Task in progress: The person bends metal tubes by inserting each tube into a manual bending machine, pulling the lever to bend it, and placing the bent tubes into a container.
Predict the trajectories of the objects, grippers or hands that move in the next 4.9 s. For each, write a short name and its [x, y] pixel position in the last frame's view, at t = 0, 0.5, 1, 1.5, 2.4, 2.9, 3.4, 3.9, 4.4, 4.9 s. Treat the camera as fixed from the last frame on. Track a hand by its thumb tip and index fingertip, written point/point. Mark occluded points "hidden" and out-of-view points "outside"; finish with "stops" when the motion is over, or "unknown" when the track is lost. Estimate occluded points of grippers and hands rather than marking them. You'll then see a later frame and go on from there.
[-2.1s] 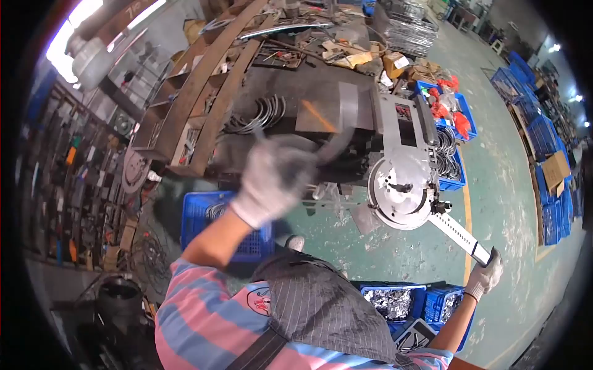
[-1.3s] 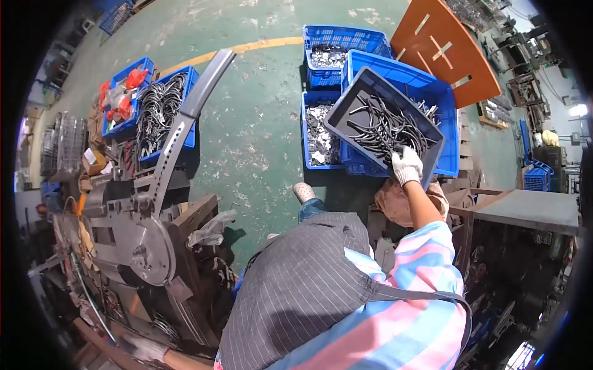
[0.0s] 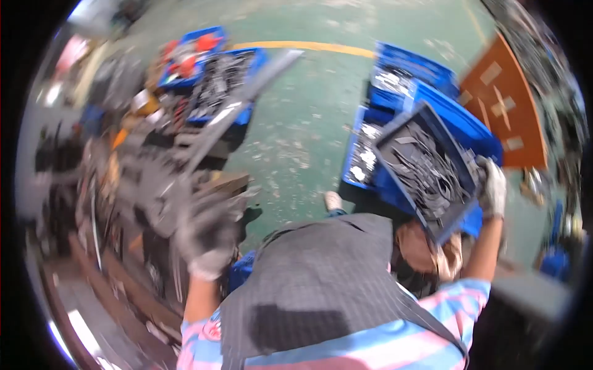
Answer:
long perforated metal bending lever: [232, 109] [232, 109] [232, 109] [232, 109] [243, 124] [261, 243] [246, 114] [232, 109] stops
curved metal tube: [480, 171] [230, 219] [198, 211] [193, 207] [194, 205] [186, 225] [186, 216] [141, 239] [198, 239] [195, 214]
left hand: [232, 221]/[229, 202] [237, 248]/[225, 238] [202, 233]/[192, 230] [199, 217]/[189, 214] [201, 218]/[188, 223] [194, 235]/[186, 227] [196, 233]/[186, 229] [153, 260]/[151, 248] [171, 268]/[151, 262] [201, 229]/[191, 222]
right hand: [486, 159]/[479, 158] [209, 167]/[205, 183] [188, 189]/[200, 209] [178, 182]/[192, 202] [275, 77]/[276, 74] [302, 290]/[308, 275] [290, 70]/[289, 67] [238, 196]/[234, 188] [188, 199]/[199, 214] [177, 185]/[191, 204]

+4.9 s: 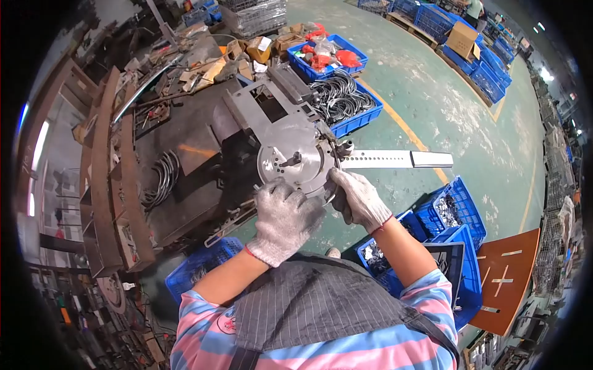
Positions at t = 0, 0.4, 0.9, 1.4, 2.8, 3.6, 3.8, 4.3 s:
long perforated metal bending lever: [397, 159] [397, 159] [384, 170] [335, 261] [399, 163] stops
curved metal tube: [325, 202] [329, 197] [330, 196] [311, 199] [159, 180] hidden hidden hidden
curved metal tube: hidden hidden hidden hidden hidden [458, 307] [489, 283] [344, 216]
left hand: [316, 216]/[315, 204] [317, 210]/[314, 201] [316, 209]/[317, 201] [307, 207]/[312, 196] [148, 177]/[141, 176] [278, 187]/[277, 175] [340, 222]/[350, 209] [331, 242]/[323, 233]
right hand: [334, 169]/[330, 192] [400, 168]/[400, 166] [427, 163]/[429, 170] [343, 314]/[360, 306] [412, 306]/[415, 306] [449, 312]/[452, 312] [485, 290]/[482, 285] [355, 187]/[338, 193]

